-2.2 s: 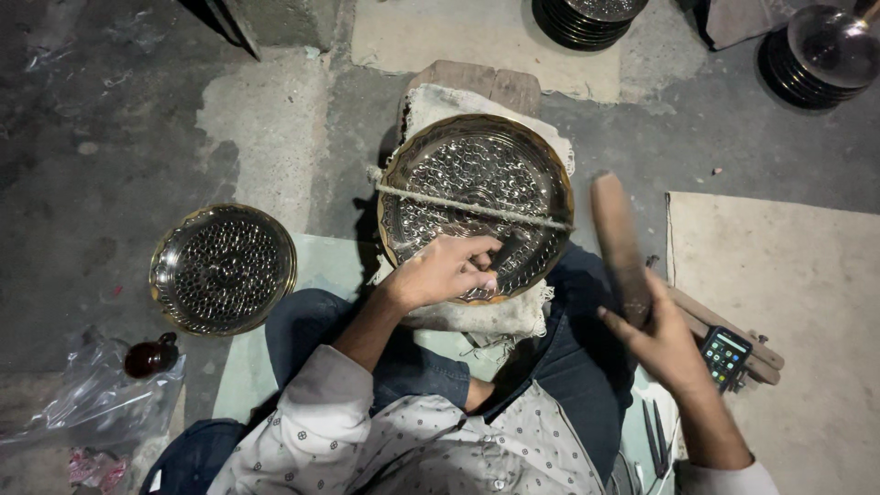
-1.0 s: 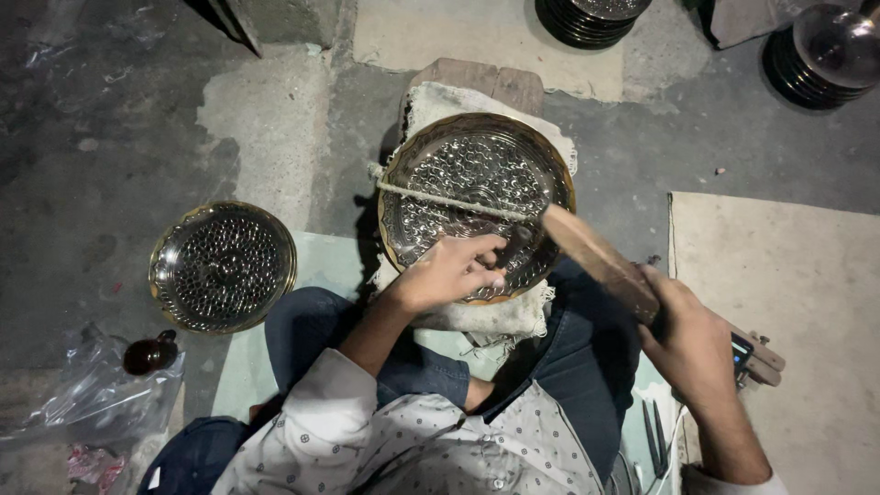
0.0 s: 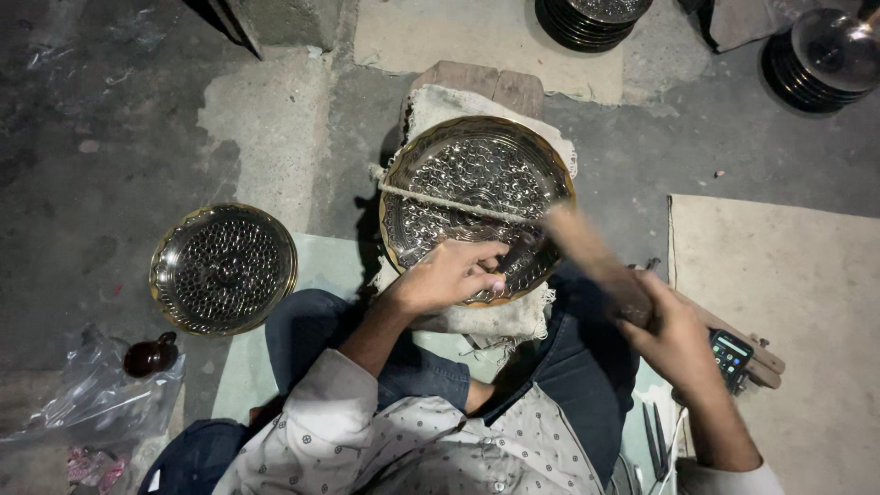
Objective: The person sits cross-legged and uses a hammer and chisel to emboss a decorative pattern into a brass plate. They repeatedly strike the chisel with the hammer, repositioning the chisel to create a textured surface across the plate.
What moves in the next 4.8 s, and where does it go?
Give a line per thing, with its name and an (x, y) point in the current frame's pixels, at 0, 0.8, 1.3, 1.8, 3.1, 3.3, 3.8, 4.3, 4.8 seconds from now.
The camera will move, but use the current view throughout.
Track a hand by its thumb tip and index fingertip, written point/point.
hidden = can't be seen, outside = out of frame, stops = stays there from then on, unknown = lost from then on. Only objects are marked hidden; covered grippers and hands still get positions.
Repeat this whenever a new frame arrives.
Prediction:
wooden mallet stick: (600, 267) (591, 275) (665, 295) hidden hidden hidden (678, 361) (585, 260) (604, 250)
dark metal chisel: (513, 256) (511, 258) (472, 221) (351, 236) (343, 245) (377, 239) (500, 257) stops
left hand: (499, 282)/(509, 252) (501, 283)/(508, 253) (485, 252)/(491, 228) (378, 228)/(360, 193) (347, 260)/(354, 245) (387, 267)/(392, 245) (488, 282)/(501, 248) stops
right hand: (623, 327)/(636, 271) (622, 333)/(639, 272) (655, 342)/(681, 304) (620, 419)/(638, 410) (638, 407)/(653, 400) (593, 431)/(610, 424) (629, 392)/(653, 373) (596, 305)/(614, 272) (606, 321)/(614, 281)

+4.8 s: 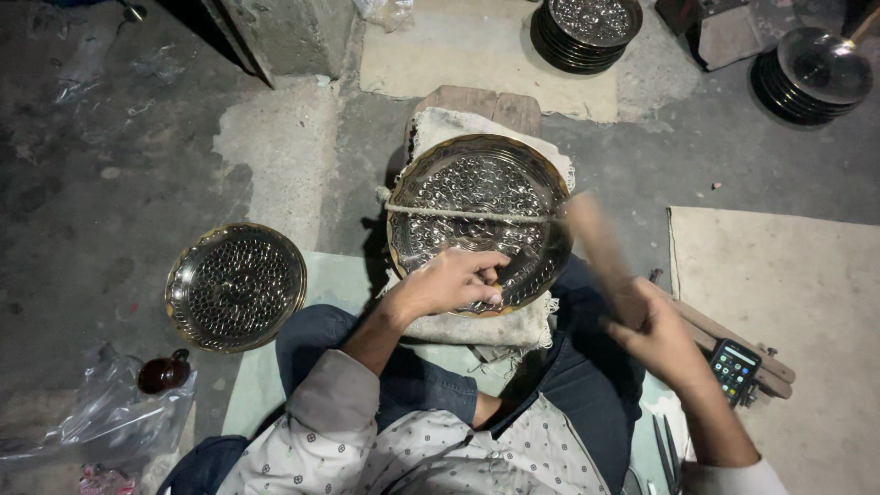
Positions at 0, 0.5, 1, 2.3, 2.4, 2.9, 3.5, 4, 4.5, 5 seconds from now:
wooden mallet stick: (606, 261) (615, 268) (606, 279) (589, 282) (626, 264) (611, 278) (596, 281) (597, 268) (592, 283) (627, 274)
right hand: (611, 332)/(617, 292) (611, 330)/(628, 280) (626, 326)/(643, 270) (610, 330)/(618, 288) (613, 330)/(623, 285) (605, 333)/(621, 282) (641, 337)/(644, 285) (619, 314)/(631, 271) (610, 327)/(622, 280) (616, 341)/(636, 288)

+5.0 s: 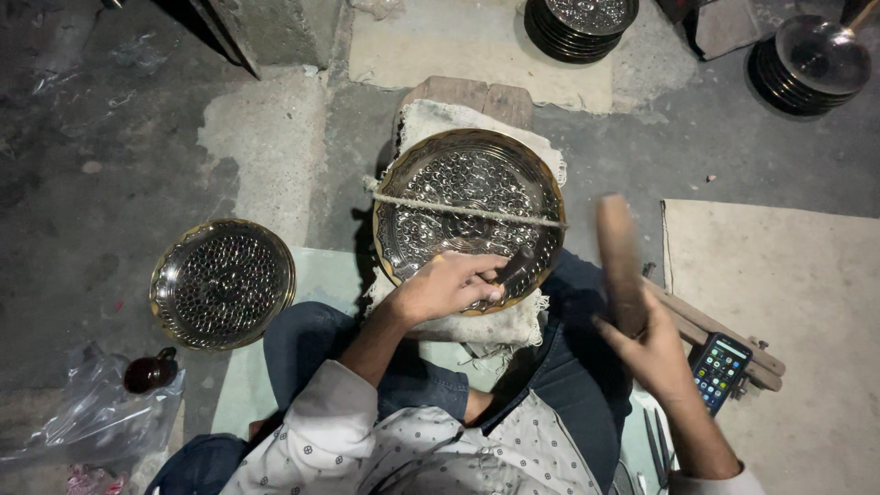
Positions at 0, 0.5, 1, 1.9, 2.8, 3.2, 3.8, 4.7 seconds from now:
wooden mallet stick: (620, 268) (620, 276) (694, 265) hidden hidden hidden (624, 309) (600, 291)
dark metal chisel: (509, 271) (510, 270) (512, 267) (389, 240) (357, 239) (430, 242) (492, 270) (493, 271)
left hand: (496, 291)/(508, 261) (494, 291)/(508, 262) (498, 292)/(511, 262) (398, 240)/(369, 192) (370, 237)/(361, 225) (434, 270)/(433, 250) (473, 301)/(489, 266) (472, 300)/(489, 266)
right hand: (608, 335)/(628, 282) (601, 331)/(623, 278) (630, 304)/(662, 270) (628, 381)/(651, 363) (669, 343)/(679, 334) (599, 412)/(611, 403) (600, 361)/(627, 327) (579, 355)/(603, 307)

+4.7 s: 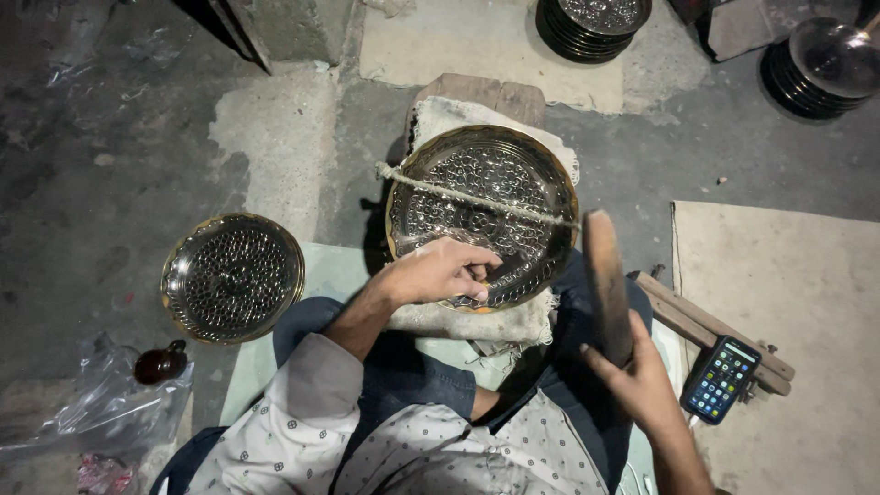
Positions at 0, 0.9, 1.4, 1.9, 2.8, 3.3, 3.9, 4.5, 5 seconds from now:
wooden mallet stick: (608, 292) (612, 304) (605, 304) (635, 301) (606, 298) (616, 300) (583, 303) (598, 301) (630, 269)
left hand: (480, 298)/(498, 265) (482, 299)/(499, 267) (486, 294)/(499, 262) (490, 299)/(506, 267) (491, 299)/(507, 266) (494, 298)/(506, 266) stops
right hand: (586, 355)/(610, 307) (584, 365)/(608, 321) (600, 363)/(627, 311) (613, 350)/(648, 310) (587, 356)/(620, 303) (593, 362)/(621, 310) (603, 359)/(627, 304) (623, 361)/(646, 312) (606, 332)/(640, 278)

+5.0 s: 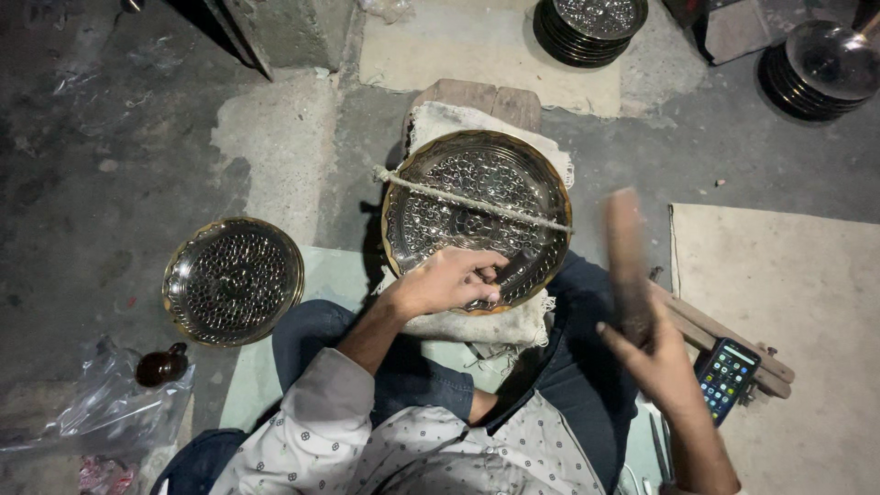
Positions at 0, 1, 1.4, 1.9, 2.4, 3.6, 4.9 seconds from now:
wooden mallet stick: (628, 271) (633, 286) (626, 287) (615, 288) (597, 295) (630, 295) (685, 364)
dark metal chisel: (509, 271) (511, 274) (511, 276) (510, 276) (512, 269) (513, 277) (380, 219)
left hand: (494, 294)/(508, 267) (491, 295)/(508, 268) (491, 296)/(509, 269) (491, 296)/(508, 271) (500, 293)/(511, 265) (498, 301)/(516, 271) (400, 250)/(401, 223)
right hand: (604, 335)/(638, 280) (596, 343)/(619, 298) (594, 347)/(618, 302) (608, 355)/(627, 304) (630, 358)/(643, 299) (604, 351)/(630, 303) (652, 395)/(690, 383)

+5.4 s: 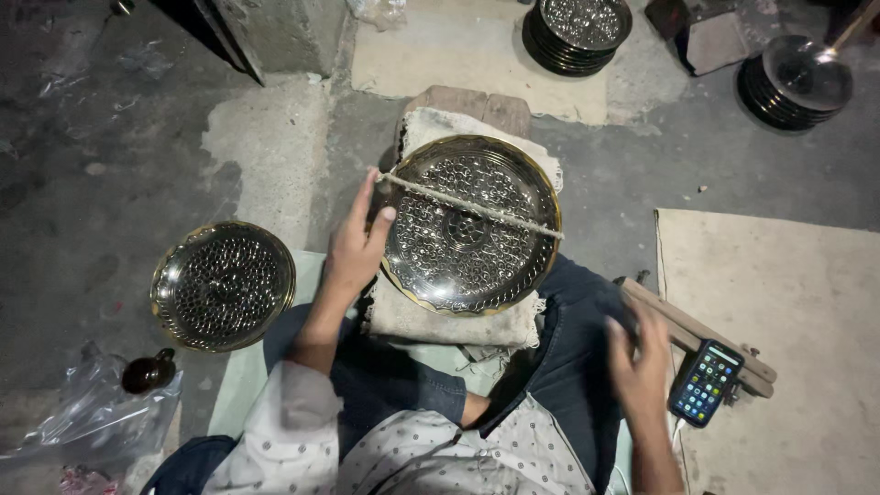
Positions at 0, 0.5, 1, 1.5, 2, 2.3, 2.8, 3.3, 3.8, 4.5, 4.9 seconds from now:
wooden mallet stick: hidden hidden hidden (682, 391) (594, 278) (568, 297) (562, 316) (593, 307) (593, 306) (609, 299) (580, 306)
dark metal chisel: (371, 207) (370, 192) (396, 253) (486, 274) (488, 273) stops
knotted pale rope: (469, 208) (473, 234) stops
left hand: (392, 207)/(370, 163) (388, 187)/(375, 191) (408, 271)/(402, 252) (466, 303)/(484, 267) (468, 302)/(485, 266) (468, 303)/(486, 270) (467, 302)/(487, 271) (466, 302)/(486, 270) (468, 302)/(485, 268) (476, 304)/(491, 271) (474, 306)/(493, 274)
right hand: (611, 324)/(630, 301) (568, 274)/(595, 242) (588, 429)/(604, 427) (622, 408)/(643, 392) (570, 335)/(605, 291) (571, 352)/(590, 311) (580, 380)/(594, 331) (571, 361)/(599, 324) (575, 354)/(600, 318) (592, 352)/(623, 304) (573, 363)/(600, 311)

